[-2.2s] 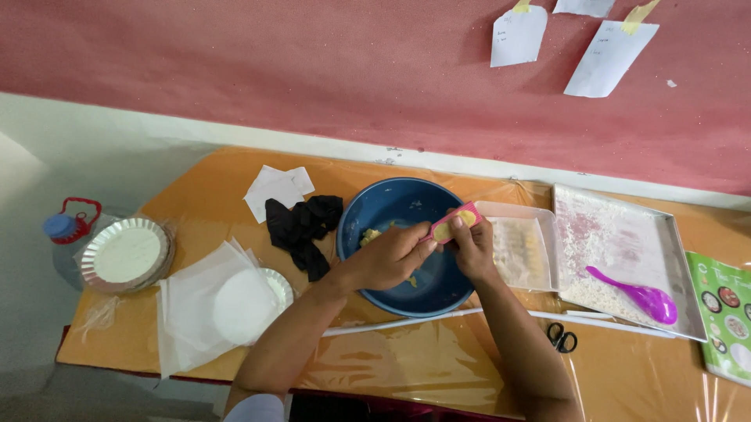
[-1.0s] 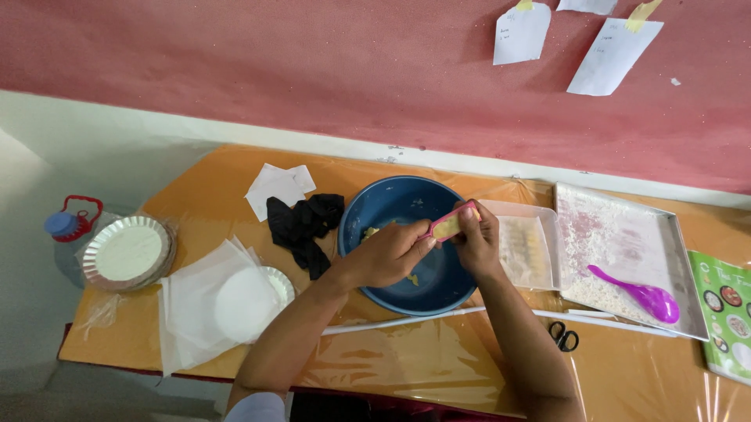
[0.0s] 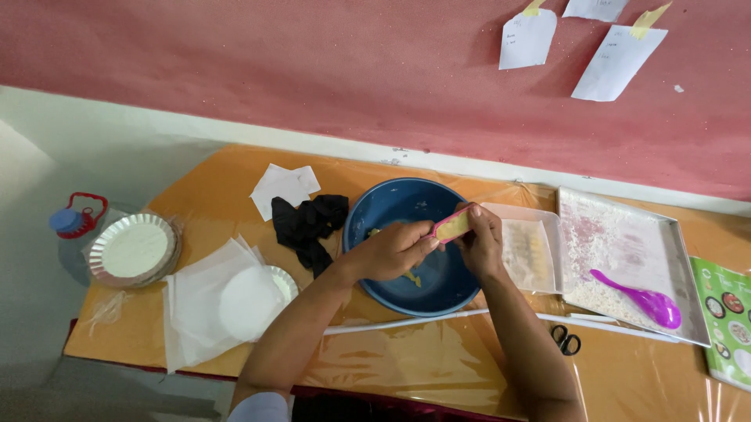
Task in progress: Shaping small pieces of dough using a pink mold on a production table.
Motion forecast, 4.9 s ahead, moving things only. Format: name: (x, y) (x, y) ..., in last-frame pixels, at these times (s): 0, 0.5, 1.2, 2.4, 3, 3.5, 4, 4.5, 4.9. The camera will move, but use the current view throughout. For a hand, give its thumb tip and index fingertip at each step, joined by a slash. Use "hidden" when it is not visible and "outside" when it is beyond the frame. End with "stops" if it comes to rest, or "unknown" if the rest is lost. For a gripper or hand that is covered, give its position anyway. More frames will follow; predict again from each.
pink ridged paddle mold: (453, 224) (449, 222) (447, 214) (450, 206) (458, 209) (464, 207) (445, 197) stops
small piece of yellow dough: (453, 226) (449, 224) (450, 214) (453, 205) (463, 206) (473, 204) (446, 197) stops
left hand: (437, 237)/(427, 257) (434, 229)/(424, 250) (428, 225)/(428, 243) (424, 224)/(443, 227) (429, 236)/(435, 224) (434, 231)/(441, 236) (415, 201)/(415, 223) stops
right hand: (477, 206)/(460, 226) (473, 207)/(456, 220) (482, 197)/(445, 219) (484, 201)/(469, 199) (445, 212)/(445, 233) (459, 207)/(448, 229) (488, 185)/(453, 191) (478, 189)/(434, 203) (474, 189)/(429, 205)

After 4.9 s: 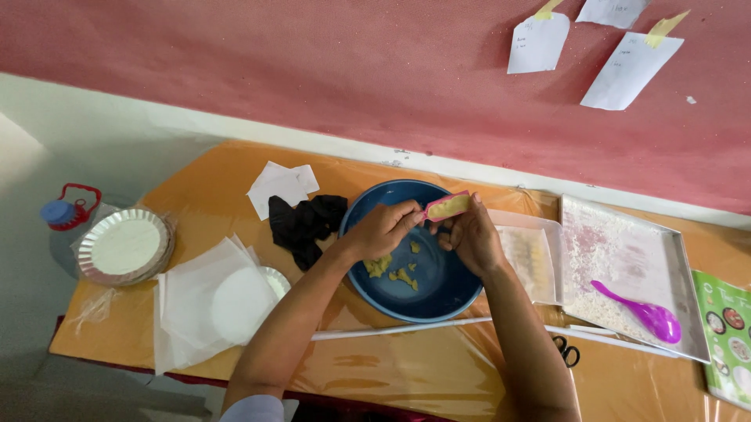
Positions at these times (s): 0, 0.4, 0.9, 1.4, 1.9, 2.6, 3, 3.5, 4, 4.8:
pink ridged paddle mold: (447, 206) (447, 206) (447, 206) (446, 207) (447, 207) (450, 206) (460, 217) (460, 214) (458, 211) (455, 205)
left hand: (419, 209)/(418, 230) (417, 209)/(421, 229) (418, 208)/(420, 230) (419, 209)/(421, 231) (418, 210)/(421, 231) (424, 213)/(425, 235) (431, 223)/(432, 245) (431, 221)/(430, 243) (430, 220)/(433, 237) (430, 218)/(430, 233)
right hand: (480, 196)/(433, 210) (484, 197)/(434, 207) (464, 199)/(432, 209) (478, 197)/(434, 206) (456, 200)/(433, 207) (440, 218)/(436, 200) (476, 208)/(452, 193) (466, 208)/(454, 192) (446, 220)/(445, 196) (454, 208)/(434, 198)

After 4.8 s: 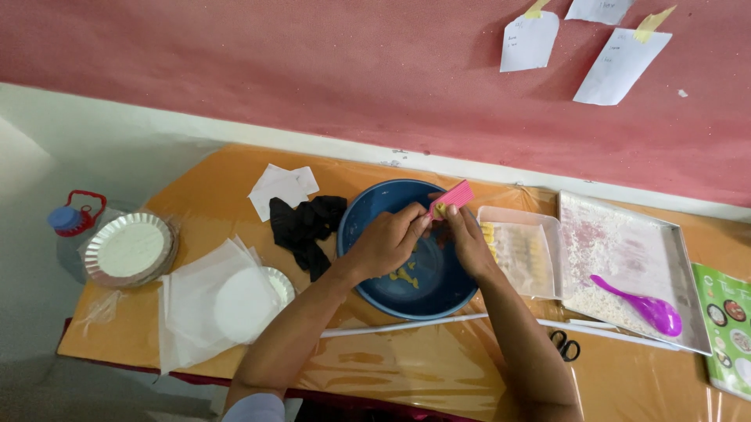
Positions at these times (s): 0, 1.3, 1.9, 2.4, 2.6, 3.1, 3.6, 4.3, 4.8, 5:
pink ridged paddle mold: (452, 200) (442, 194) (421, 193) (411, 202) (412, 201) (401, 200) stops
small piece of yellow dough: (441, 210) (468, 209) (494, 275) (494, 274) (493, 276) (497, 272) (499, 271) hidden hidden hidden
left hand: (427, 213)/(428, 228) (419, 221)/(428, 220) (399, 224)/(412, 223) (388, 238)/(402, 233) (389, 237)/(402, 233) (381, 242)/(395, 234) (381, 240)/(395, 232) (379, 238)/(390, 230) stops
right hand: (452, 204)/(432, 194) (460, 214)/(474, 205) (498, 282)/(498, 271) (493, 281)/(496, 270) (491, 280)/(496, 274) (499, 280)/(495, 275) (499, 280)/(499, 270) (471, 253)/(475, 241) (411, 249)/(400, 237) (418, 255)/(412, 250)

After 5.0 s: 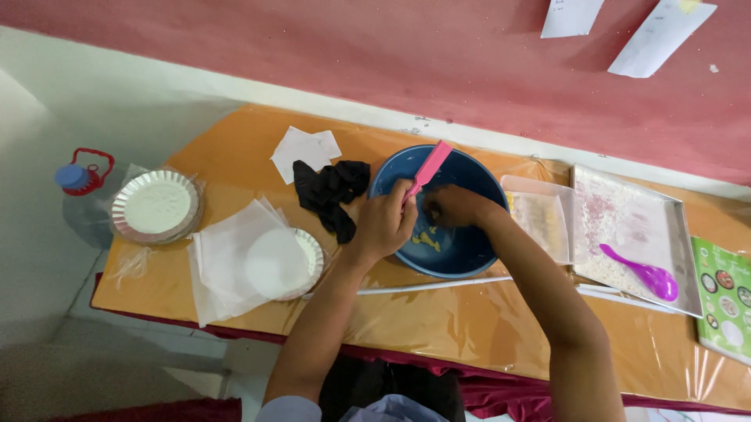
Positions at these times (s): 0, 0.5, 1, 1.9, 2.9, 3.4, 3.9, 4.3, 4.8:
pink ridged paddle mold: (431, 165) (432, 166) (432, 167) (415, 159) (440, 149) (432, 148) (443, 157) (437, 152) (447, 164)
small clump of yellow dough scraps: (427, 239) (428, 239) (427, 229) (460, 177) stops
left hand: (409, 196)/(415, 194) (411, 199)/(415, 195) (410, 198)/(418, 195) (401, 186)/(410, 191) (463, 185)/(455, 171) (458, 181)/(454, 166) (459, 180)/(450, 174) (453, 174)/(452, 174) (464, 183)/(458, 159)
right hand: (436, 221)/(429, 216) (424, 233)/(423, 225) (425, 236)/(423, 232) (465, 178)/(469, 173) (464, 178)/(473, 173) (459, 184)/(465, 168) (462, 183)/(474, 165) (459, 183)/(466, 175) (470, 177)/(471, 172)

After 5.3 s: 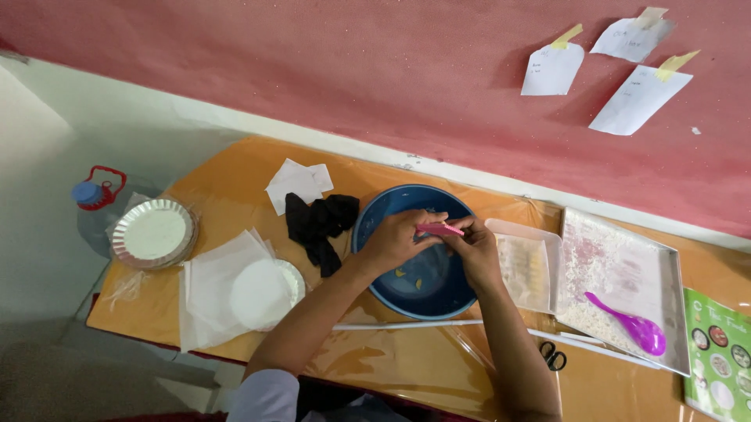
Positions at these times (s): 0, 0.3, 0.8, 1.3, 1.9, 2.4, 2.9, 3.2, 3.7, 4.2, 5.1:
pink ridged paddle mold: (439, 229) (436, 226) (429, 210) (426, 194) (451, 233) (454, 241) (460, 242) (462, 245) (462, 249) (469, 249) (470, 250)
small clump of yellow dough scraps: (442, 223) (439, 225) (436, 229) (457, 220) (454, 239) (451, 246) (456, 246) (457, 248) (457, 254) (465, 253) (470, 255)
left hand: (453, 237)/(431, 230) (441, 230)/(418, 235) (432, 232)/(431, 220) (437, 230)/(421, 224) (433, 251)/(431, 253) (437, 253)/(434, 263) (444, 254)/(445, 261) (448, 257)/(449, 265) (446, 265)/(442, 272) (441, 268)/(436, 278) (447, 268)/(442, 278)
right hand: (443, 231)/(452, 230) (448, 230)/(453, 229) (437, 236)/(447, 222) (462, 219)/(459, 213) (449, 241)/(462, 236) (449, 241)/(450, 235) (460, 239)/(455, 240) (462, 242)/(452, 251) (456, 243)/(452, 271) (461, 242)/(456, 262) (455, 246)/(448, 264)

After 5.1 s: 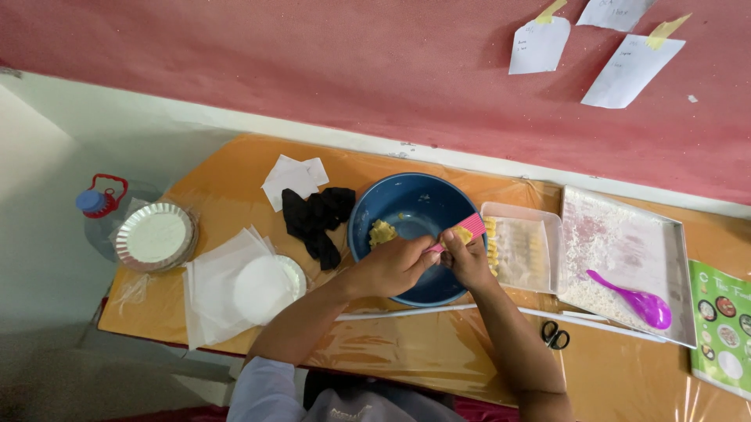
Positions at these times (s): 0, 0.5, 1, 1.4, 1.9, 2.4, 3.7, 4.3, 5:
left hand: (437, 250)/(434, 260) (436, 248)/(440, 249) (438, 249)/(440, 248) (441, 251)/(442, 249) (441, 253)/(441, 248) (443, 251)/(445, 250) (438, 249)/(435, 258) (445, 235)/(440, 248) (444, 232)/(438, 248)
right hand: (448, 228)/(442, 247) (438, 234)/(438, 250) (448, 232)/(443, 245) (442, 232)/(448, 247) (449, 232)/(445, 243) (452, 225)/(449, 244) (464, 221)/(452, 233) (456, 227)/(445, 243) (452, 230)/(444, 242)

